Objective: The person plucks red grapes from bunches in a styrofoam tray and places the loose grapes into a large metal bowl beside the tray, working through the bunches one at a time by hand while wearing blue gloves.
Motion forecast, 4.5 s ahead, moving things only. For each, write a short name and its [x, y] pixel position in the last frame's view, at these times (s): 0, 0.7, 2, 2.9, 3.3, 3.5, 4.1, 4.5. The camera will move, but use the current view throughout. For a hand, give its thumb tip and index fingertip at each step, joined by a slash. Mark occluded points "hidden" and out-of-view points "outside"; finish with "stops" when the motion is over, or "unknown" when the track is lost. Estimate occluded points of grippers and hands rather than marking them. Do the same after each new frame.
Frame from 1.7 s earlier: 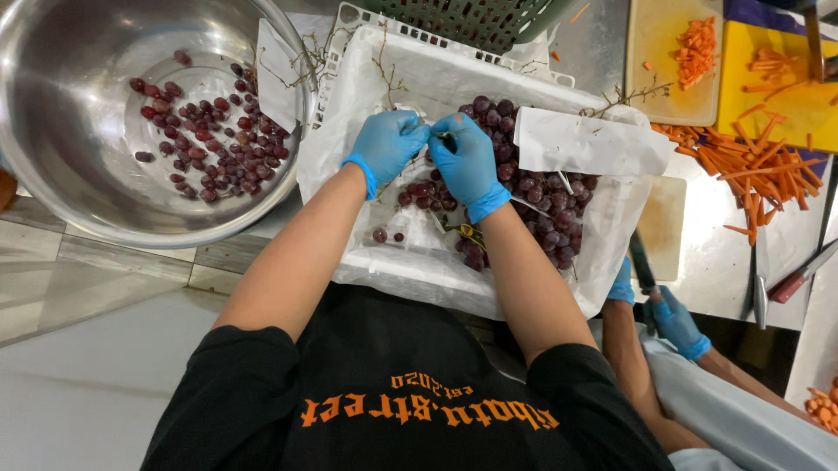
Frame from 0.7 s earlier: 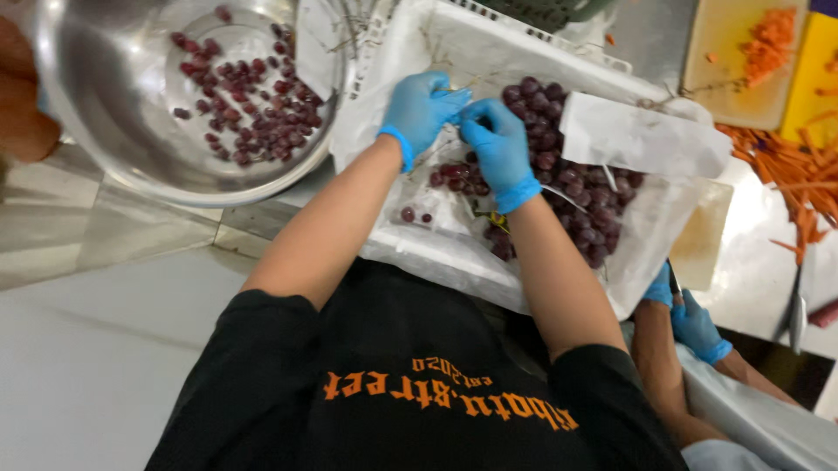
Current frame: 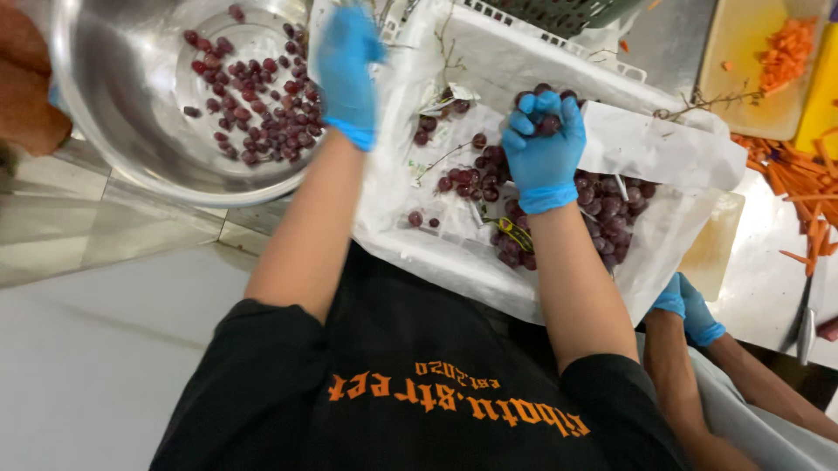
small red grape cluster: [435, 120] [435, 120] [460, 135] [467, 116] [470, 107] [461, 88] [477, 82] [497, 79]
left hand: [359, 15]/[371, 30] [301, 57]/[281, 41] [449, 126]/[456, 111] [456, 122]/[454, 123] [471, 110]/[471, 111] [474, 82]/[488, 92] [476, 71]/[501, 83] [491, 88]/[500, 105]
right hand: [564, 97]/[545, 103] [519, 101]/[507, 98] unknown

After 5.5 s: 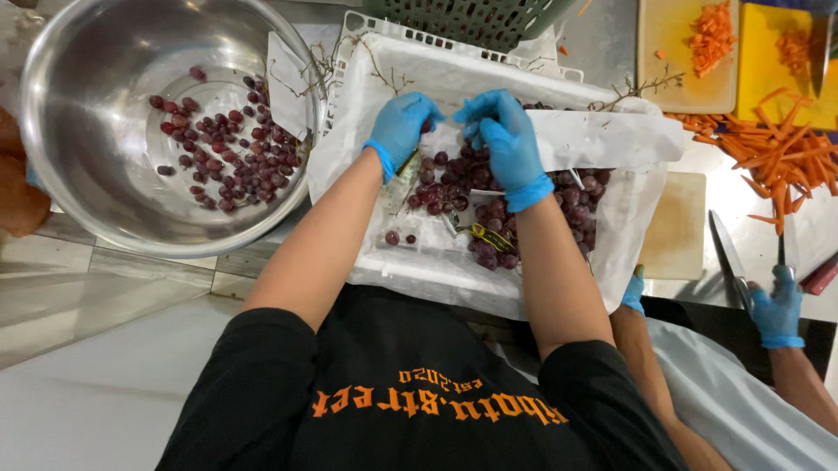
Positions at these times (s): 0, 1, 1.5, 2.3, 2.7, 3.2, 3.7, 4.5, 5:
small red grape cluster: [429, 124] [445, 125] [434, 130] [429, 134] [422, 125] [430, 130] [399, 109] [416, 105] [428, 102]
left hand: [428, 106]/[438, 115] [443, 124]/[440, 125] [425, 119]/[431, 121] [424, 129]/[435, 87] [433, 131]/[432, 120] [436, 135]/[435, 126] [412, 107]/[412, 107] [447, 139]/[452, 143] [440, 54]/[434, 68]
right hand: [479, 125]/[471, 113] [449, 131]/[453, 127] [443, 125]/[456, 118] [430, 141]/[436, 128] [440, 139]/[447, 131] [441, 131]/[446, 130] [444, 131]/[451, 117] [431, 148]/[441, 141] [496, 111]/[501, 84]

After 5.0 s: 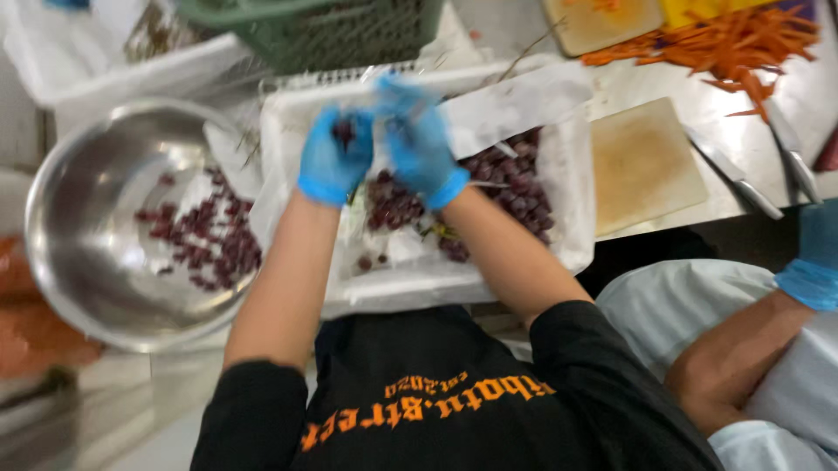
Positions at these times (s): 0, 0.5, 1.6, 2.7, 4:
left hand: [336, 87]/[334, 101] [392, 60]/[390, 67] [419, 187]/[404, 171] [393, 169]/[391, 167] [405, 180]/[398, 160]
right hand: [388, 119]/[381, 95] [405, 135]/[404, 120] [401, 131]/[398, 125] [434, 159]/[442, 153] [401, 163]/[408, 151]

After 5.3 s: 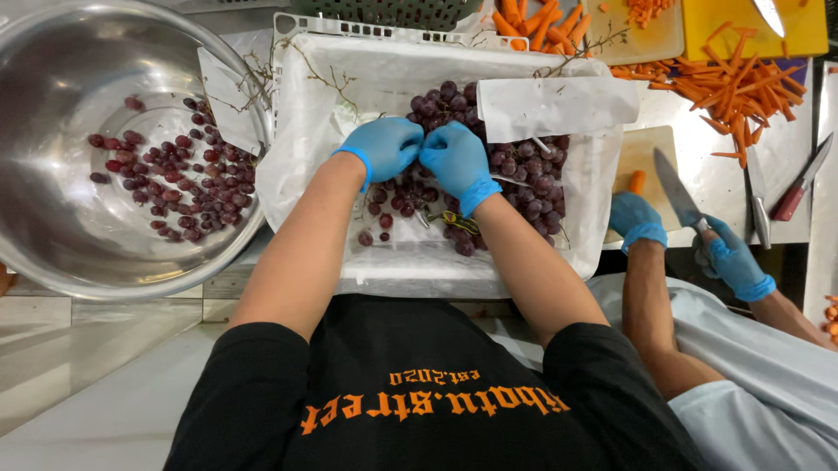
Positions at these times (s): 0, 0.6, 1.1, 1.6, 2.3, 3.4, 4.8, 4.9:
red grape bunch: [422, 154] [427, 133] [424, 142] [429, 138] [427, 135] [422, 134] [400, 159] [400, 161]
left hand: [414, 150]/[412, 149] [420, 134]/[438, 106] [419, 134]/[419, 123] [418, 117]/[425, 114] [411, 120]/[419, 75] [416, 124]/[418, 110] [388, 86]/[399, 90] [390, 84]/[395, 94]
right hand: [425, 153]/[428, 148] [442, 129]/[443, 126] [428, 134]/[429, 132] [446, 113]/[447, 113] [445, 124]/[448, 118] [429, 126]/[437, 121] [415, 146]/[404, 132] [414, 149]/[409, 147]

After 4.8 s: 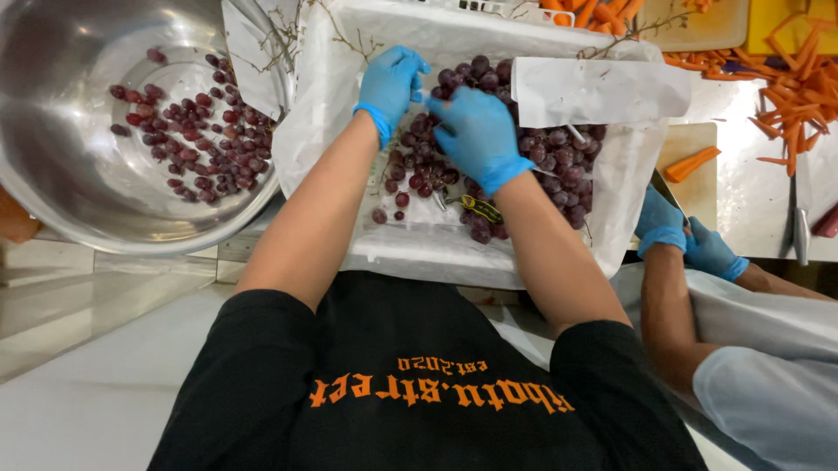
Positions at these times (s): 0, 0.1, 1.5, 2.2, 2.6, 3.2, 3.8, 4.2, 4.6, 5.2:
red grape bunch: [423, 137] [423, 139] [438, 124] [451, 127] [455, 121] [454, 112] [442, 110] [455, 108] stops
left hand: [417, 57]/[429, 63] [420, 56]/[424, 66] [428, 129]/[427, 118] [445, 116]/[442, 118] [451, 120]/[453, 103] [457, 103]/[458, 91] [447, 95]/[445, 88] [457, 98]/[461, 92] [457, 79]/[463, 82] [436, 68]/[453, 74]
right hand: [440, 125]/[430, 108] [439, 127]/[433, 125] [445, 126]/[452, 119] [457, 115]/[464, 108] [466, 105]/[472, 100] [463, 104]/[472, 93] [458, 120]/[462, 121] [508, 66]/[495, 89] [459, 96]/[460, 95] [488, 75]/[471, 66]

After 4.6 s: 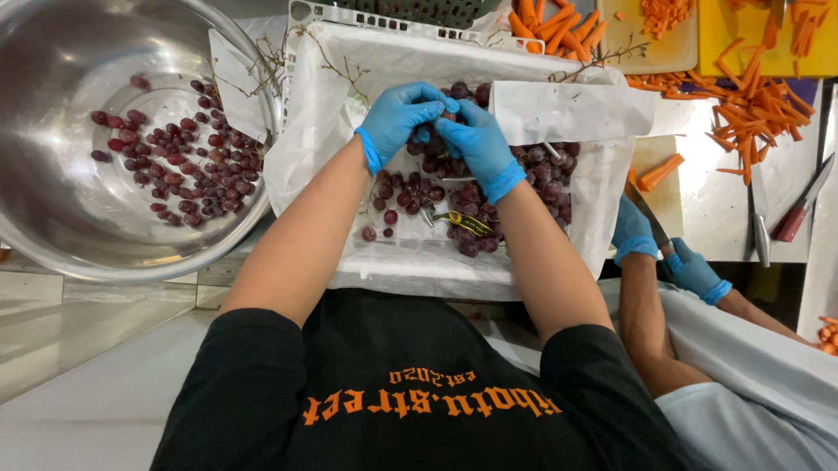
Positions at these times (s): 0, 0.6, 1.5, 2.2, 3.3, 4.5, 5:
red grape bunch: [433, 133] [436, 129] [418, 128] [406, 135] [407, 145] [407, 147] hidden
left hand: [439, 104]/[445, 106] [418, 94]/[435, 98] [422, 96]/[425, 97] [402, 139]/[401, 126] [402, 147]/[398, 139] [400, 142]/[398, 139] [388, 114]/[390, 107]
right hand: [441, 119]/[442, 118] [468, 100]/[452, 91] outside [411, 135]/[410, 126] [401, 147]/[410, 138] [413, 143]/[413, 142] [429, 140]/[429, 134]

